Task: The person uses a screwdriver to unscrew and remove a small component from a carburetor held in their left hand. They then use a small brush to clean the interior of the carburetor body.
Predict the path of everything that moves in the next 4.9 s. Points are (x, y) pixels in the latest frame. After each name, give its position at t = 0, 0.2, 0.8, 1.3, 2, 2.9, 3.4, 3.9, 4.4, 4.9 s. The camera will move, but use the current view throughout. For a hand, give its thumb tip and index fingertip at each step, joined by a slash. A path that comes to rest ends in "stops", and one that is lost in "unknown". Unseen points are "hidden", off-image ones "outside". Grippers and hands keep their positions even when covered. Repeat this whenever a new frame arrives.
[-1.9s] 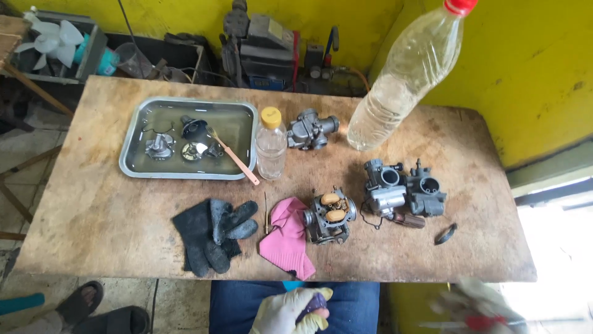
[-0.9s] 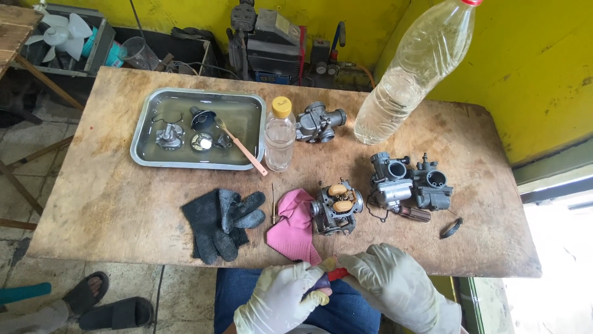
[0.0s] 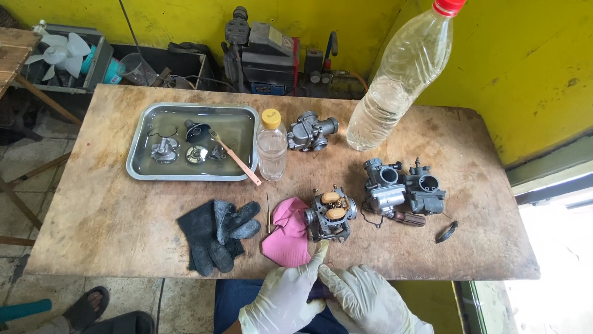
purple-handled screwdriver: (318, 290) (321, 285) (423, 192) (396, 172) (382, 172) (372, 180) (380, 179) (377, 175) (369, 176) (371, 175)
left hand: (328, 305)/(323, 239) (324, 305)/(316, 220) (342, 238)/(341, 178) (343, 232)/(349, 188) (345, 231)/(346, 186) (346, 233)/(349, 191) (345, 234)/(351, 196) (344, 232)/(349, 198) stops
right hand: (327, 295)/(324, 268) (347, 291)/(334, 269) (417, 199)/(419, 172) (391, 172)/(430, 142) (384, 172)/(405, 135) (370, 166)/(397, 152) (417, 151)/(383, 167) (394, 146)/(383, 161) (374, 167)/(389, 144) (380, 160)/(397, 136)

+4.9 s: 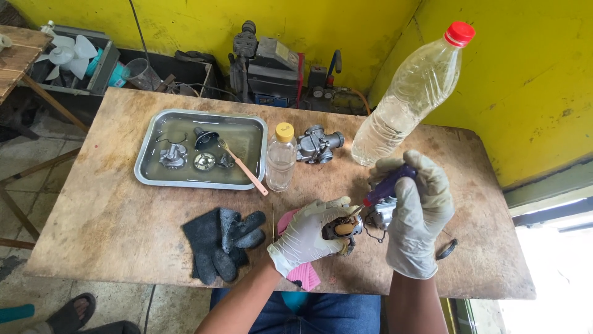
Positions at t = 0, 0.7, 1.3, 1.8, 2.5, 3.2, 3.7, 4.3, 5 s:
purple-handled screwdriver: (383, 189) (380, 193) (380, 193) (376, 193) (365, 218) (363, 217) (360, 217) (314, 197) (383, 208)
left hand: (346, 244)/(351, 212) (348, 243)/(353, 209) (348, 244)/(353, 208) (348, 245)/(351, 210) (345, 246)/(349, 200) (344, 247)/(347, 203) (347, 245)/(348, 201) (345, 235)/(342, 191) (349, 245)/(349, 199)
right hand: (392, 174)/(409, 153) (386, 182)/(398, 166) (393, 185)/(403, 163) (385, 183)/(401, 159) (347, 220)/(350, 214) (346, 219)/(344, 211) (336, 217)/(333, 211) (252, 193)/(256, 189) (411, 188)/(399, 186)

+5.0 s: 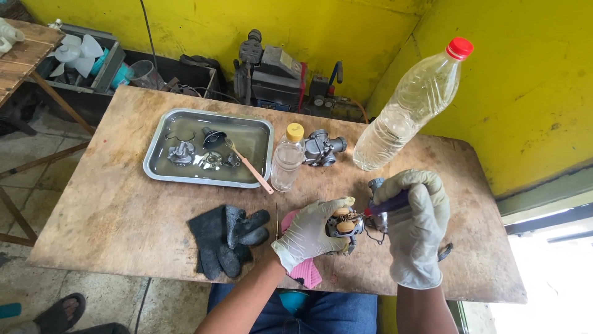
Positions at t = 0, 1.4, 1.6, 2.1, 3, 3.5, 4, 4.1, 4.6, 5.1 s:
purple-handled screwdriver: (387, 205) (382, 204) (381, 204) (377, 206) (375, 209) (380, 203) (375, 200) (377, 203) stops
right hand: (415, 187)/(403, 185) (390, 175)/(395, 185) (388, 175)/(394, 186) (381, 177)/(388, 183) (394, 181)/(393, 190) (372, 188)/(385, 189) (359, 203)/(371, 180) (365, 205)/(380, 181) stops

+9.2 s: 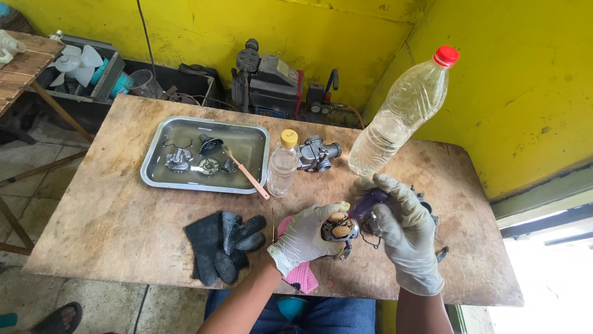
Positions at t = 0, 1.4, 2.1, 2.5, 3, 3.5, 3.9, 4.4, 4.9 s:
right hand: (364, 206)/(369, 177) (352, 192)/(364, 178) (367, 196)/(366, 173) (370, 202)/(380, 184) (371, 201)/(377, 181) (359, 202)/(373, 181) (360, 201)/(371, 176) (369, 212)/(381, 182) (358, 204)/(371, 183)

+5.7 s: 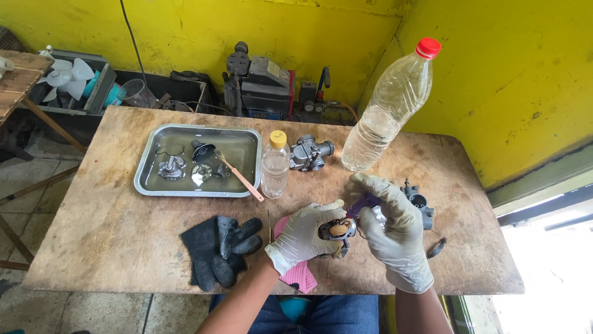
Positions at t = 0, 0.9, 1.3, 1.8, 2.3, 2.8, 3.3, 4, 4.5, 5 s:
right hand: (350, 204)/(358, 178) (354, 206)/(367, 190) (357, 201)/(371, 184) (357, 200)/(371, 184) (353, 205)/(364, 181) (360, 203)/(358, 177) (361, 204)/(365, 180) (347, 207)/(357, 181) (349, 206)/(352, 187) (351, 205)/(357, 187)

